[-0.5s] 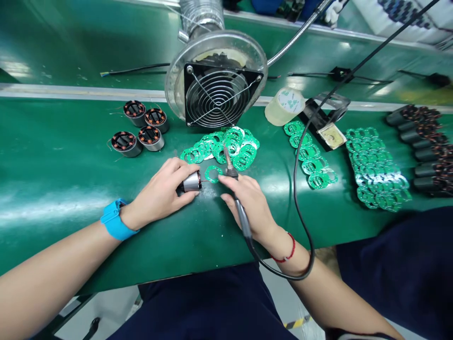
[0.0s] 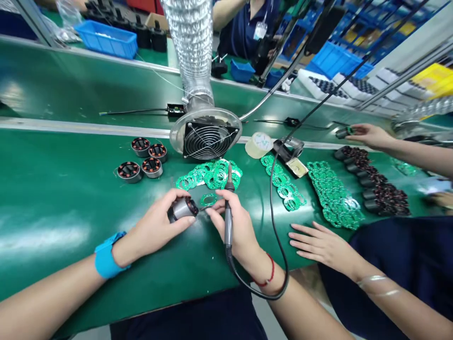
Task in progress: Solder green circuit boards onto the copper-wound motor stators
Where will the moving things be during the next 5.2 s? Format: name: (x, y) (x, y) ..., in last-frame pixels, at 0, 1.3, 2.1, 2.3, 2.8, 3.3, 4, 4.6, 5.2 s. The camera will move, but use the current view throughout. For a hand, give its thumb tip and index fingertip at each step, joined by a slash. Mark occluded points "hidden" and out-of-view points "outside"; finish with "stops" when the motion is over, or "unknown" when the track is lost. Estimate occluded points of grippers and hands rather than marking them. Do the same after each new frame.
soldering iron with grey handle: (229, 220) (211, 235) (242, 231) (240, 230) (215, 225) (210, 235) (238, 232) (208, 231) (211, 235)
copper-wound motor stator: (183, 209) (188, 216) (190, 216) (191, 216) (194, 210) (191, 217) stops
green ring-shaped circuit board: (208, 200) (190, 214) (191, 214) (191, 214) (197, 208) (191, 215) stops
left hand: (193, 214)/(190, 198) (187, 205)/(186, 210) (181, 206)/(181, 209) (181, 205)/(180, 209) (184, 210)/(181, 215) (187, 207)/(187, 212) (177, 207)/(178, 212) (179, 205)/(178, 211) (191, 209)/(190, 213)
right hand: (211, 207)/(213, 193) (197, 220)/(183, 207) (223, 222)/(207, 217) (223, 221)/(211, 209) (197, 219)/(189, 200) (193, 222)/(185, 208) (219, 225)/(207, 220) (194, 221)/(178, 201) (194, 221)/(185, 203)

